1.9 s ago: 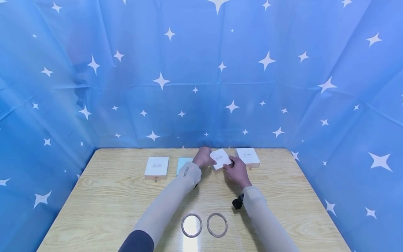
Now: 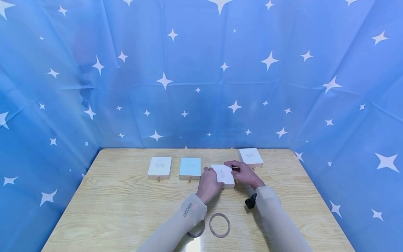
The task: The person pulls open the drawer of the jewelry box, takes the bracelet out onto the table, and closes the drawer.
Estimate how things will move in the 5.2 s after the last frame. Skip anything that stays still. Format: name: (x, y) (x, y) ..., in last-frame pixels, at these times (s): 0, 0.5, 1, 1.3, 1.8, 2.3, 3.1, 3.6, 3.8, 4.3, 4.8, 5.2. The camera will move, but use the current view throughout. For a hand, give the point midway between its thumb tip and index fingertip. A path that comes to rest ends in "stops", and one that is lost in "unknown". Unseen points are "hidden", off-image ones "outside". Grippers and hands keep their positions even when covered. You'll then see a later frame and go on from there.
right hand: (233, 168) (238, 165) (239, 172) (238, 174) (239, 176) (242, 177) (245, 176) (247, 176) (249, 176) (252, 177) (254, 177) (256, 177)

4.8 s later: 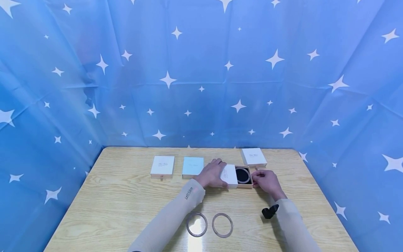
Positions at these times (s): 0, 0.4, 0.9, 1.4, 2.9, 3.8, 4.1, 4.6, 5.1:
right hand: (258, 177) (259, 177) (260, 177) (260, 173) (243, 175) (243, 175) (243, 175) (243, 174) (248, 172)

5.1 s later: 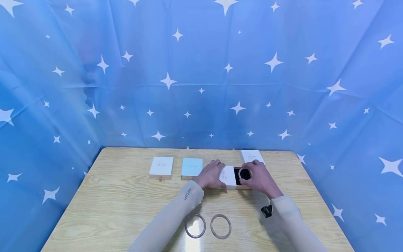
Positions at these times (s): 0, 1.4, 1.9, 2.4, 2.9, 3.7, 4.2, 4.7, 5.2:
mauve bangle bracelet: (246, 174) (243, 219) (242, 222) stops
right hand: (246, 174) (243, 220) (242, 227) (241, 220) (247, 191) (259, 171) (258, 175) (258, 177) (254, 177)

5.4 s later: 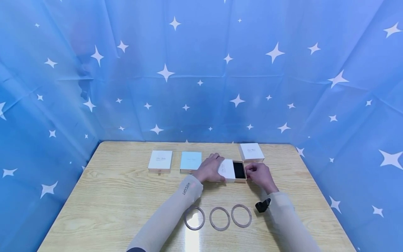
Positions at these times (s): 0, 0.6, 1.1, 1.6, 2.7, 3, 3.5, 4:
left hand: (231, 169) (231, 170) (231, 170) (231, 170) (224, 167) (222, 171) (222, 172) (218, 172)
right hand: (251, 171) (245, 171) (242, 171) (239, 171) (236, 161) (236, 162) (237, 163) (238, 166)

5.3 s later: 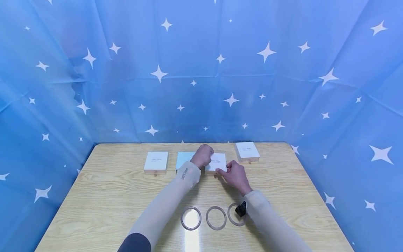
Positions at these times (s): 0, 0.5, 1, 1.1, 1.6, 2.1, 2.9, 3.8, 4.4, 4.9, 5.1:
white drawer jewelry box: (247, 151) (247, 151) (247, 151) (247, 151) (247, 151) (248, 151) (249, 152) (249, 159) (248, 163) (248, 167) (248, 167)
left hand: (215, 156) (217, 154) (233, 148) (235, 147) (241, 144) (244, 145) (246, 151) (246, 159) (248, 165) (249, 169) (248, 170)
right hand: (227, 170) (229, 166) (240, 155) (244, 153) (259, 151) (262, 155) (262, 156) (263, 158) (261, 158) stops

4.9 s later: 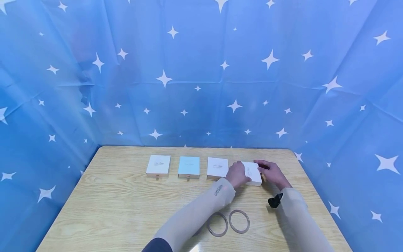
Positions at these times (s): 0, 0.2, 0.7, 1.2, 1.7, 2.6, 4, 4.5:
right hand: (262, 164) (261, 164) (266, 167) (265, 173) (266, 174) (268, 174) (275, 175) (276, 175)

